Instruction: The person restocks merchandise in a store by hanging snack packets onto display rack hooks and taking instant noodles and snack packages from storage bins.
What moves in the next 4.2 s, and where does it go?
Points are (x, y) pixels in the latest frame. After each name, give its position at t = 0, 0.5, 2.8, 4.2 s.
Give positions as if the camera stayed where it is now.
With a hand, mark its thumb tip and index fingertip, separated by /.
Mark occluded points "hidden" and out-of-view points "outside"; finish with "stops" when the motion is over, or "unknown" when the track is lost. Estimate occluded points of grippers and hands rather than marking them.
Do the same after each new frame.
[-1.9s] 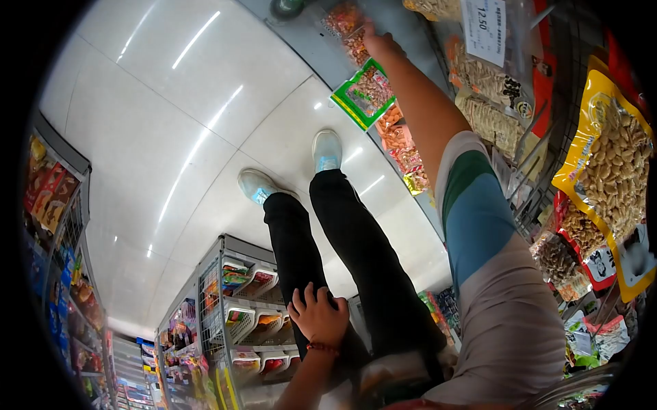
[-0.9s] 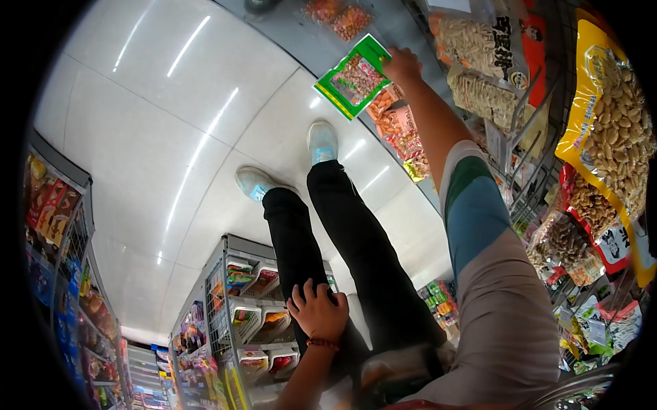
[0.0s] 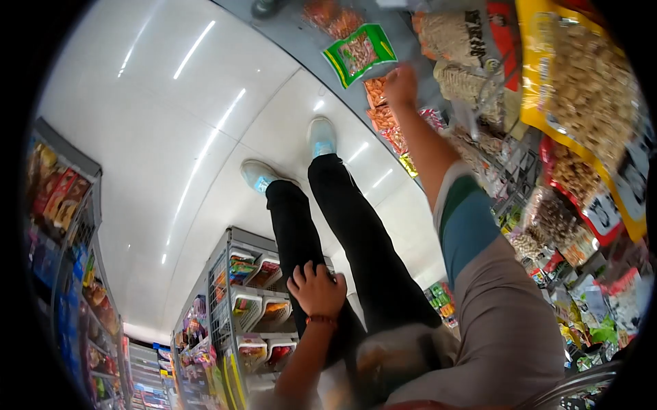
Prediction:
left hand: (333, 275)/(323, 271) (296, 359)/(287, 339) (369, 366)/(356, 354) (346, 374)/(345, 362)
right hand: (392, 76)/(395, 68) outside/(393, 401) (452, 309)/(451, 303) (452, 339)/(445, 333)

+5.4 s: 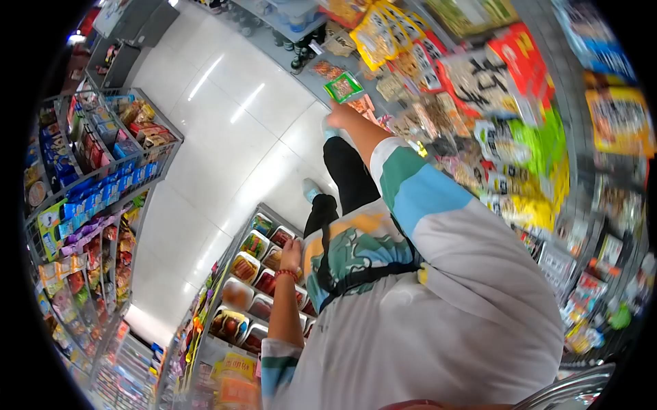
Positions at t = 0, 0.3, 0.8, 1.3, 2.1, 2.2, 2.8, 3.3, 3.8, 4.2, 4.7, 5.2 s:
clear peanut packet: (334, 73) (334, 73) (329, 73) (332, 75) (295, 111) (291, 117) (253, 125) (329, 84) (541, 161) (548, 152) (569, 162) (560, 126)
clear peanut packet: (322, 68) (322, 68) (322, 68) (322, 68) (328, 64) (327, 70) (282, 113) (400, 111) (554, 194) (584, 230) (609, 203) (545, 232)
left hand: (296, 239)/(297, 242) (305, 207)/(306, 214) (313, 104)/(312, 108) (318, 73)/(318, 77) (296, 116)/(294, 118) (290, 125)/(288, 125) (256, 144)/(238, 129) (323, 161)/(299, 76) (552, 223)/(548, 157) (568, 176)/(557, 123) (589, 189)/(584, 136) (584, 197)/(563, 93)
right hand: (332, 117)/(333, 95) (318, 89)/(323, 75) (327, 75)/(336, 69) (331, 70)/(350, 67) (328, 59)/(346, 55) (330, 67)/(347, 60) (277, 108)/(293, 77) (411, 93)/(409, 66) (587, 179)/(563, 154) (604, 207)/(595, 190) (602, 226)/(597, 206) (566, 223)/(551, 179)

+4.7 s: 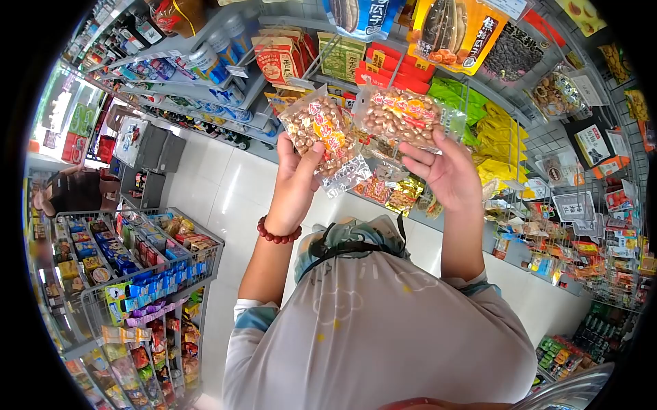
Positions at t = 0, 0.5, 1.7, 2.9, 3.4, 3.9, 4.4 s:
clear peanut packet: (322, 138) (298, 133) outside hidden outside hidden hidden
clear peanut packet: (406, 117) (360, 181) hidden hidden hidden hidden hidden
left hand: (317, 143)/(309, 124) (315, 149)/(290, 120) unknown
right hand: (443, 133)/(429, 125) (343, 165)/(345, 151) unknown

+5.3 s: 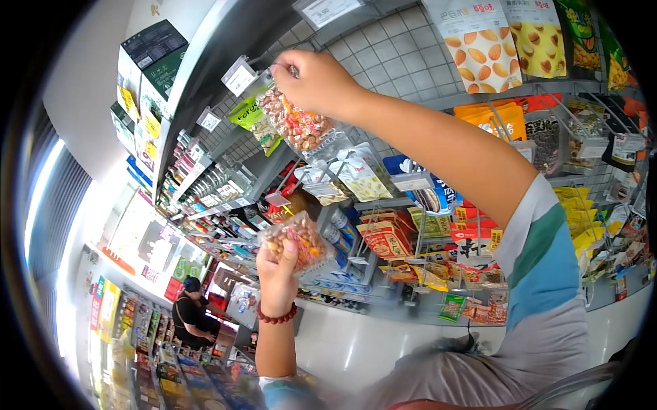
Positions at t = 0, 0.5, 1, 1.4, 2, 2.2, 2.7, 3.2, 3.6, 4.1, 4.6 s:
clear peanut packet: (298, 246) (308, 254) (283, 199) (322, 173) (296, 112) (294, 111) (293, 107) (257, 156) hidden hidden hidden
clear peanut packet: (298, 121) (287, 118) (263, 104) (263, 104) hidden hidden hidden hidden hidden hidden hidden
left hand: (290, 242)/(292, 223) (307, 251)/(305, 234) (258, 187)/(262, 167) (282, 138)/(291, 131) (252, 82)/(270, 74) (257, 79)/(272, 71) (286, 103)/(273, 103) (305, 285)/(296, 281) (302, 377)/(297, 376) (275, 368)/(273, 366) (247, 348)/(245, 346)
right hand: (277, 73)/(283, 78) (265, 64)/(270, 69) (264, 120)/(288, 123) (288, 132)/(298, 134) (264, 71)/(273, 68) (267, 66)/(277, 65) (292, 66)/(305, 59) (334, 311)/(331, 303) (309, 348)/(306, 344) (297, 344)/(295, 341) (257, 331)/(257, 330)

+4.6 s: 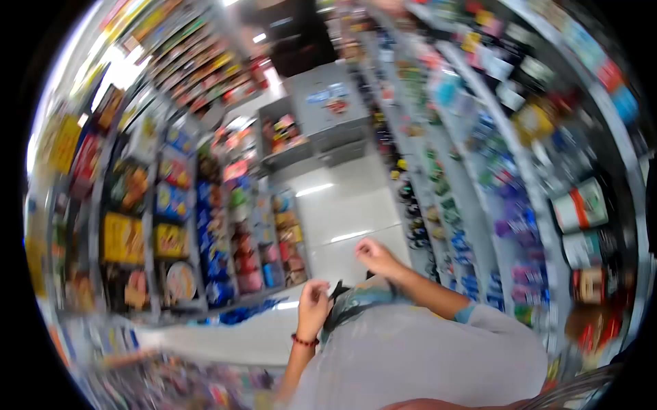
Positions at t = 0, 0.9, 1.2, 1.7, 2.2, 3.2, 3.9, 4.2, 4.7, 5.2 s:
left hand: (327, 290)/(327, 284) (260, 136)/(260, 131) (245, 118)/(245, 115) (193, 91)/(198, 89) (210, 54)/(211, 51) (266, 170)/(268, 175) (273, 162)/(273, 164) (272, 151)/(273, 155) (277, 142)/(275, 145) (283, 154)/(277, 156)
right hand: (358, 253)/(358, 250) (316, 155)/(316, 150) (297, 155)/(299, 151) (282, 153)/(285, 151) (294, 142)/(296, 143) (302, 123)/(304, 124) (293, 131)/(295, 133) (291, 127)/(292, 128) (296, 128)/(294, 126) (298, 128)/(295, 127)

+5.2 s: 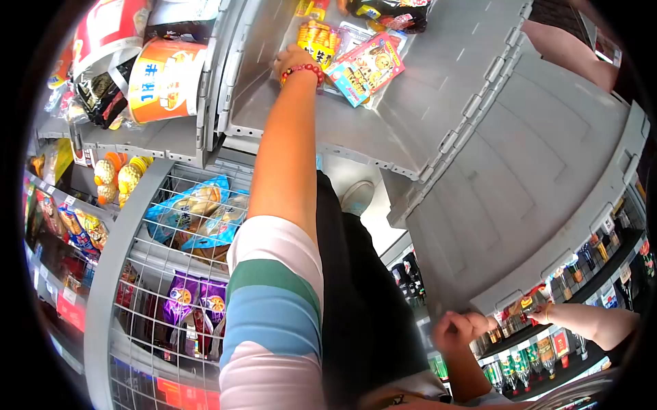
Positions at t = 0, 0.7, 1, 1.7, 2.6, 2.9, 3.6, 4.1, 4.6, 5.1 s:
yellow and pink sausage pack: (316, 47) (472, 387) (407, 393) outside outside outside outside outside outside outside
orange instant noodle cup: (167, 81) (167, 81) (168, 80) (156, 216) outside outside outside outside outside outside
left hand: (312, 65)/(288, 53) outside/(400, 342) (155, 86)/(146, 139) (208, 326)/(139, 295) outside outside outside outside outside outside
right hand: (452, 315)/(452, 314) (481, 388)/(506, 331) (412, 393)/(428, 353) outside outside unknown

